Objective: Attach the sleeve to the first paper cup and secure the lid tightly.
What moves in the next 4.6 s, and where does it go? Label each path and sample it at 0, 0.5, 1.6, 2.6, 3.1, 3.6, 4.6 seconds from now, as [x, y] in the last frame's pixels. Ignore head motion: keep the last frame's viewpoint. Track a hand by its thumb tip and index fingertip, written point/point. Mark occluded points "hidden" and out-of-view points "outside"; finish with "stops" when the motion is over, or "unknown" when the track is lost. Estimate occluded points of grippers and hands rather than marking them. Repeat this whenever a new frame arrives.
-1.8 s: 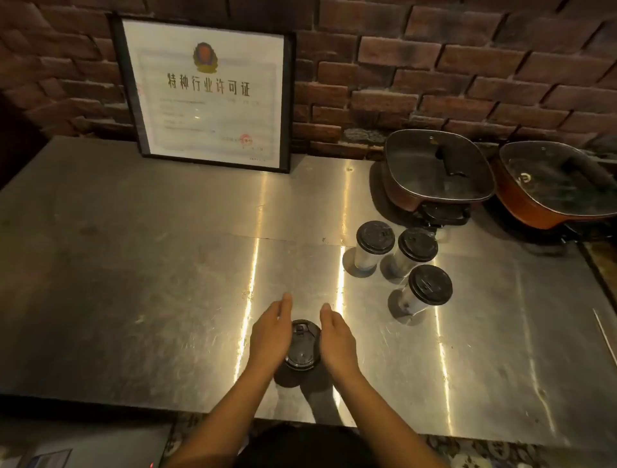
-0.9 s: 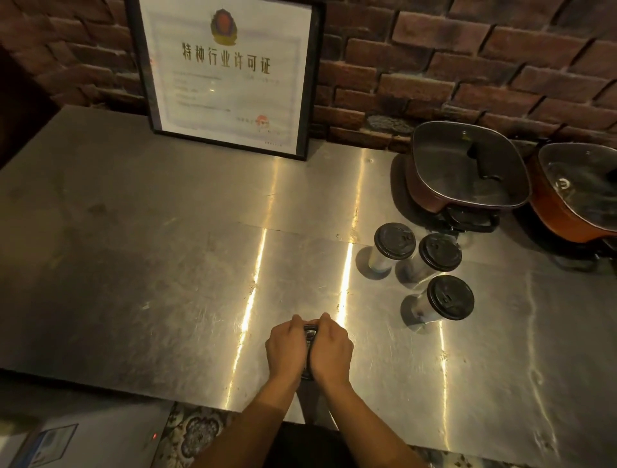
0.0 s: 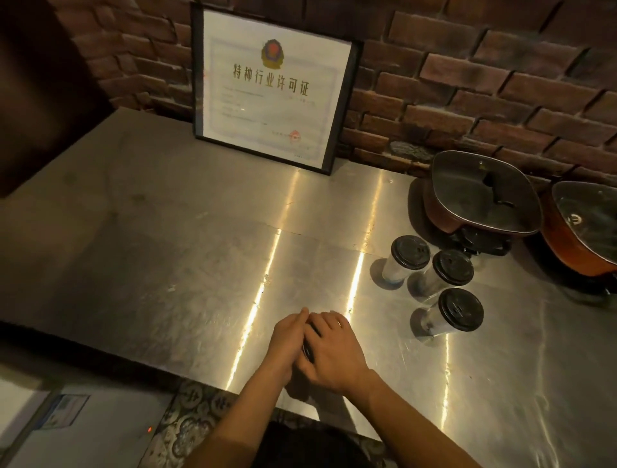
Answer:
paper cup with black lid: [308, 345] [311, 348] [335, 331] [325, 321] [333, 320] [330, 316] [341, 316]
left hand: [304, 306]/[318, 317] [302, 309]/[319, 321] [308, 310]/[313, 302] [296, 297]/[300, 289] [311, 299]/[311, 287] [300, 293]/[309, 289] [324, 294]/[321, 283]
right hand: [293, 349]/[298, 325] [293, 349]/[300, 325] [373, 311]/[362, 301] [362, 304]/[354, 291] [374, 302]/[359, 290] [369, 298]/[363, 279] [390, 301]/[377, 282]

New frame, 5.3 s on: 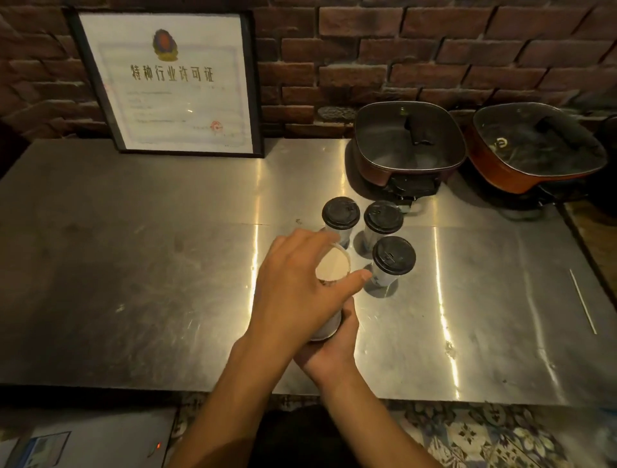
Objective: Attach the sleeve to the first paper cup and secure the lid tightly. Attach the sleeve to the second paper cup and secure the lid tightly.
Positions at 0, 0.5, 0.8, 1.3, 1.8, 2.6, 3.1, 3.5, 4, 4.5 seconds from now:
paper cup with black lid: [333, 280] [329, 279] [282, 273] [201, 273] [193, 291] [197, 296] stops
paper cup with black lid: [389, 262] [389, 262] [389, 262] [389, 262] [389, 262] [389, 262] [382, 263] [325, 303] [321, 301] [327, 302]
left hand: [369, 271]/[342, 232] [298, 285]/[291, 263] [264, 296]/[251, 266] [168, 267]/[173, 259] [170, 289]/[168, 276] [293, 247]/[295, 233] [367, 255]/[360, 247] [310, 294]/[309, 291] [313, 281]/[305, 274] [319, 254]/[326, 270]
right hand: [332, 282]/[303, 282] [383, 260]/[360, 252] [292, 257]/[313, 231] [180, 301]/[194, 246] [172, 315]/[189, 265] [348, 248]/[373, 221] [396, 255]/[403, 246] [338, 285]/[337, 274] [327, 283]/[332, 273] [336, 257]/[317, 274]

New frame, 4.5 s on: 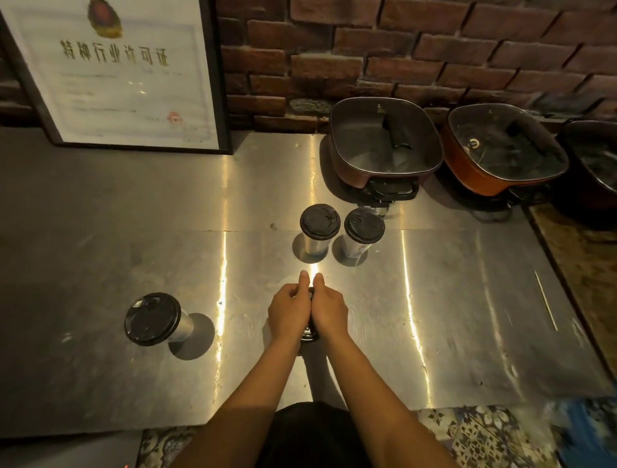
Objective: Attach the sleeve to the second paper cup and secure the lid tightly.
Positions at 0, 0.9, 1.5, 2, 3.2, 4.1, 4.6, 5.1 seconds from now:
paper cup with black lid: [309, 318] [307, 323] [301, 316] [303, 316] [280, 310] [279, 318] [290, 301] [293, 296]
left hand: [301, 271]/[308, 286] [301, 277]/[310, 299] [292, 264]/[297, 278] [290, 280]/[302, 294] [257, 279]/[280, 281] [261, 306]/[271, 308] [236, 285]/[243, 291] [241, 296]/[251, 277]
right hand: [319, 273]/[299, 291] [319, 287]/[303, 300] [325, 283]/[316, 285] [312, 286]/[296, 296] [264, 314]/[271, 287] [275, 304]/[285, 287] [311, 270]/[305, 280] [316, 265]/[307, 267]

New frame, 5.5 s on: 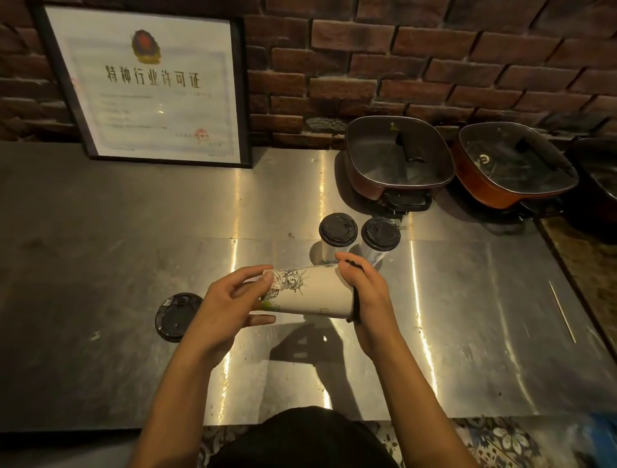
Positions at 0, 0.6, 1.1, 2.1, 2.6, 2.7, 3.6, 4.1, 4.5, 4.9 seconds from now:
paper cup with black lid: [310, 291] [309, 288] [309, 289] [313, 287] [317, 284] [317, 286] [379, 286] [334, 301] [282, 298] [253, 309]
left hand: [268, 280]/[273, 268] [266, 277]/[272, 261] [267, 282]/[271, 263] [277, 287]/[279, 266] [275, 278]/[277, 264] [276, 283]/[276, 265] [416, 285]/[405, 251] [306, 300]/[318, 279] [271, 300]/[270, 288] [245, 319]/[244, 307]
right hand: [342, 265]/[332, 256] [340, 262]/[332, 252] [340, 262]/[332, 253] [346, 261]/[338, 252] [353, 261]/[347, 248] [354, 261]/[347, 249] [341, 291]/[315, 288] [354, 275]/[342, 274] [264, 332]/[283, 258] [236, 336]/[259, 281]

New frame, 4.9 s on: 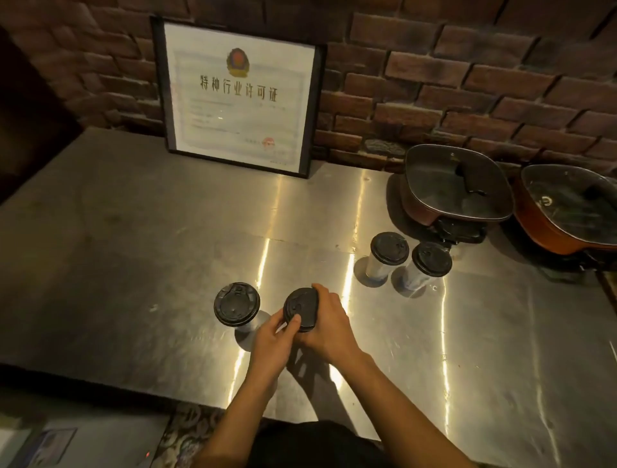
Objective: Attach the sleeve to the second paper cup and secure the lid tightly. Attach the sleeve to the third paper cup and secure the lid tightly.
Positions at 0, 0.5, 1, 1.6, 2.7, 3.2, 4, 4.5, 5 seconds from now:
paper cup with black lid: [385, 256] [385, 256] [385, 256] [385, 256] [380, 278] [390, 361] [397, 366] [391, 363] [391, 360]
left hand: [298, 317]/[296, 306] [288, 324]/[287, 310] [289, 324]/[288, 310] [321, 336]/[328, 351] [376, 278]/[367, 271] [381, 353]/[379, 340] [388, 323]/[398, 336] [382, 326]/[397, 338] [386, 322]/[396, 338]
right hand: [285, 331]/[312, 284] [274, 330]/[303, 293] [275, 328]/[311, 291] [325, 327]/[363, 265] [390, 273]/[400, 260] [415, 367]/[419, 362] [406, 321]/[389, 338] [408, 339]/[406, 356] [408, 335]/[395, 347]

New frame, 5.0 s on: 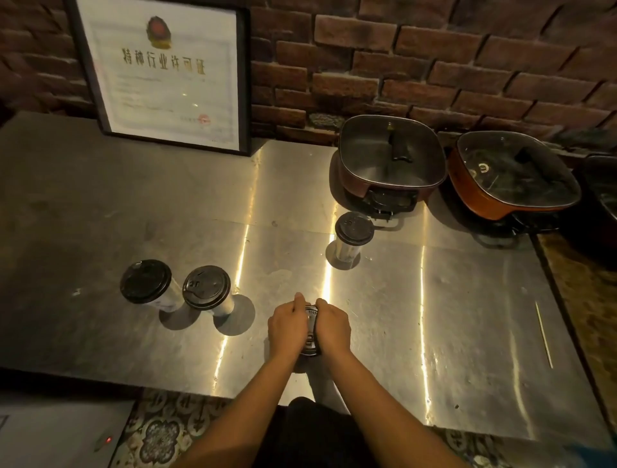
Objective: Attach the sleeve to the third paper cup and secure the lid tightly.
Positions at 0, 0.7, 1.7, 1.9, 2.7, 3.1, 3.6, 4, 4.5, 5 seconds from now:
paper cup with black lid: [311, 329] [312, 343] [309, 337] [304, 332] [291, 326] [291, 324] [339, 300] [314, 295] [270, 279] [255, 278]
left hand: [297, 291]/[311, 307] [290, 298]/[303, 308] [312, 290]/[316, 316] [313, 273]/[318, 287] [279, 288]/[298, 294] [271, 301]/[292, 313] [295, 290]/[300, 283] [269, 283]/[279, 270] [211, 271]/[225, 253] [191, 262]/[207, 248]
right hand: [320, 303]/[306, 315] [304, 296]/[296, 318] [324, 300]/[309, 311] [318, 299]/[315, 295] [278, 331]/[279, 309] [275, 333]/[283, 308] [364, 275]/[357, 280] [335, 264]/[329, 267] [291, 249]/[286, 241] [269, 252]/[269, 241]

